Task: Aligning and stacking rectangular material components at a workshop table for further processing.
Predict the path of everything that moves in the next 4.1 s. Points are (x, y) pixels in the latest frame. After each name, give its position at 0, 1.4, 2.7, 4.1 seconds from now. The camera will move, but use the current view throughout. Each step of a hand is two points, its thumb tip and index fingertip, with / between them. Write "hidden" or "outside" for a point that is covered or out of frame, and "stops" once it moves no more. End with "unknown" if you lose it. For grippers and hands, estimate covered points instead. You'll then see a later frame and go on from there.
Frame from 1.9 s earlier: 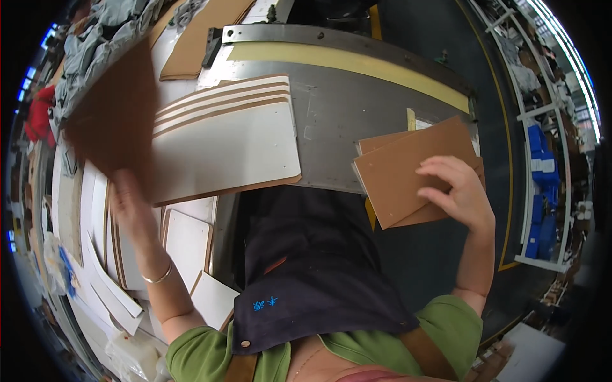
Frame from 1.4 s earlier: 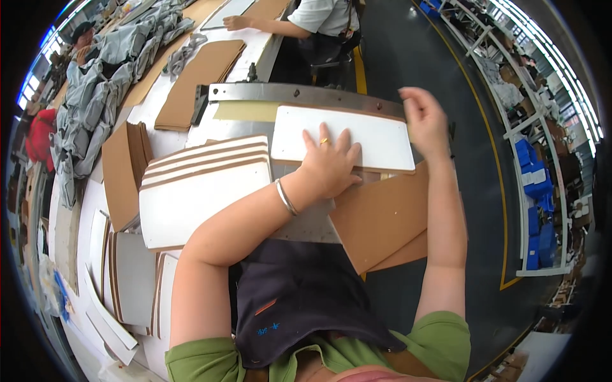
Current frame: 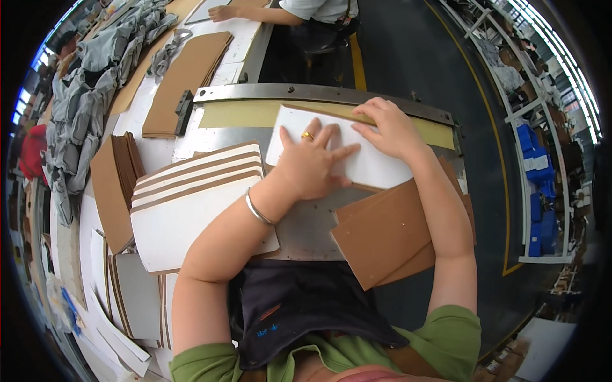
white and brown rectangular panel: (344, 148) (345, 134) (415, 204) (390, 223)
white and brown rectangular panel: (196, 220) (196, 220) (71, 213) (339, 133)
left hand: (341, 181)/(350, 143) (333, 159)/(345, 133) (90, 257)/(92, 242) (345, 157)/(346, 129)
right hand: (355, 131)/(353, 111) (378, 141)/(372, 120) (433, 239)/(426, 225) (370, 144)/(368, 120)

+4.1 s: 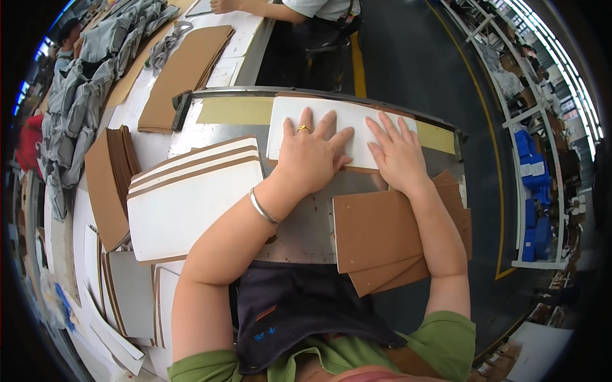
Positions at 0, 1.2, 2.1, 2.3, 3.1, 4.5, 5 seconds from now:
white and brown rectangular panel: (342, 134) (343, 136) (359, 145) (343, 143) (352, 137) (351, 141) (351, 152)
left hand: (347, 158)/(350, 129) (343, 144)/(341, 120) (368, 181)/(375, 138) (349, 176)/(356, 146) (353, 170)/(357, 137) (348, 166)/(354, 133) (211, 266)/(216, 204)
right hand: (373, 146)/(372, 122) (374, 143)/(372, 120) (398, 168)/(398, 148) (385, 158)/(381, 143) (405, 129)/(413, 118) (370, 136)/(369, 118) (349, 151)/(349, 113)

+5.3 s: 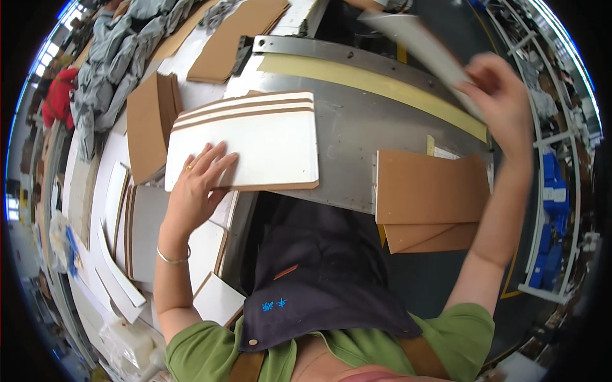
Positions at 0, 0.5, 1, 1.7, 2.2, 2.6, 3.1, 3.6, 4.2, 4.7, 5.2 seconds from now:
white and brown rectangular panel: (426, 53) (441, 191) stops
white and brown rectangular panel: (244, 151) (218, 126) (111, 17) (383, 104) (386, 107) (386, 112) (400, 119) (397, 119) (385, 105) (388, 111) (384, 77)
white and brown rectangular panel: (243, 107) (243, 107) (243, 107) (243, 107) (243, 107) (243, 107) (243, 107) (243, 107) (243, 107) (243, 107) (239, 158)
left hand: (221, 188)/(231, 153) (186, 153)/(193, 137) (132, 68)/(126, 48) (383, 135)/(388, 100) (389, 135)/(390, 100) (388, 137)/(390, 102) (402, 157)/(412, 109) (391, 156)/(403, 112) (382, 119)/(383, 90) (375, 124)/(381, 96) (239, 201)/(250, 154)
right hand: (460, 90)/(469, 79) (354, 211)/(345, 176) (299, 190)/(287, 160) (413, 124)/(415, 101) (416, 121)/(417, 100) (415, 121)/(416, 102) (411, 96)/(414, 85) (424, 158)/(420, 149) (416, 120)/(415, 100) (401, 113)/(401, 89) (427, 88)/(426, 69)

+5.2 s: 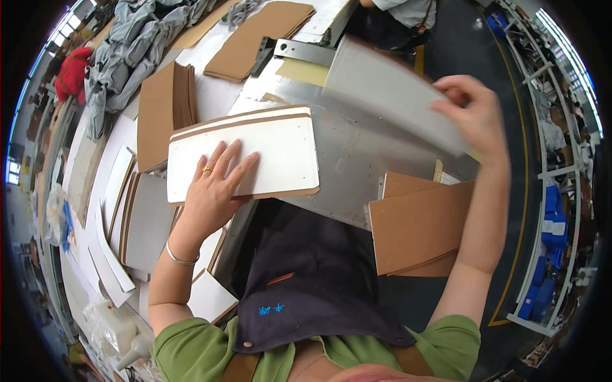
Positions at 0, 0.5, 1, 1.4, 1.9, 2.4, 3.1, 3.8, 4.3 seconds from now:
white and brown rectangular panel: (397, 95) (424, 213) stops
white and brown rectangular panel: (244, 159) (240, 142) (51, 121) (388, 128) (387, 125) (388, 121) (392, 131) (394, 124) (393, 123)
left hand: (240, 203)/(256, 157) (224, 172)/(234, 148) (72, 128)/(51, 128) (385, 162)/(400, 132) (390, 160)/(396, 122) (389, 133)/(387, 101) (383, 152)/(390, 116) (390, 147)/(396, 120) (389, 145)/(398, 117)
right hand: (439, 111)/(439, 93) (369, 239)/(361, 204) (277, 206)/(269, 174) (402, 165)/(398, 157) (424, 156)/(439, 133) (411, 150)/(427, 126) (411, 152)/(428, 130) (420, 148)/(437, 128) (420, 143)/(437, 125)

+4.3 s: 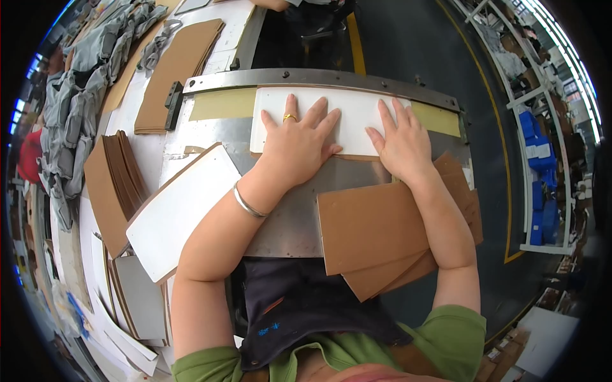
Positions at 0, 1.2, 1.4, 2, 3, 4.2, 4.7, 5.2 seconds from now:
white and brown rectangular panel: (330, 122) (319, 127) (334, 141) (366, 126) (340, 122) (399, 124) (380, 244) (380, 244)
white and brown rectangular panel: (182, 210) (182, 210) (182, 210) (182, 210) (182, 210) (173, 204) (335, 127) (328, 119)
left hand: (333, 146)/(334, 112) (328, 155)/(330, 116) (335, 180)/(345, 132) (352, 163)/(359, 119) (321, 147)/(327, 112) (137, 247)/(131, 218) (334, 151)/(348, 120) (345, 149)/(344, 113)
right hand: (369, 130)/(383, 103) (359, 123)/(359, 100) (341, 115)/(340, 96) (389, 148)/(384, 130) (376, 123)/(369, 101) (466, 187)/(467, 179) (377, 143)/(372, 126) (367, 125)/(363, 102)

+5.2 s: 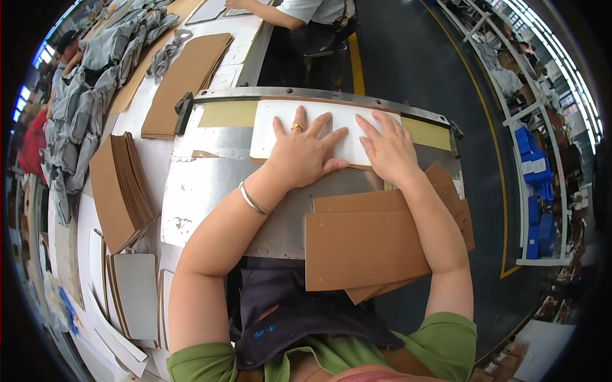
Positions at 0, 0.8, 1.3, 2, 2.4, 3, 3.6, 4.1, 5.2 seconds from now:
white and brown rectangular panel: (326, 134) (337, 146) (345, 130) (335, 132) (338, 137) (371, 134) (388, 215) (438, 257) (349, 187)
stack of brown panels: (392, 285) (392, 285) (392, 285) (392, 285) (392, 285) (392, 285) (392, 285) (473, 228) (353, 201)
left hand: (341, 162)/(341, 129) (349, 184)/(356, 143) (337, 181)/(339, 145) (326, 161)/(330, 130) (323, 161)/(328, 128) (304, 140)/(299, 104) (364, 183)/(355, 158) (396, 237)/(390, 177) (274, 189)/(245, 134)
right hand: (362, 140)/(359, 119) (351, 122)/(349, 103) (368, 169)/(360, 157) (367, 143)/(363, 121) (365, 142)/(359, 122) (422, 121)/(428, 95) (415, 267)/(419, 256) (433, 266)/(452, 243) (433, 190)/(448, 147)

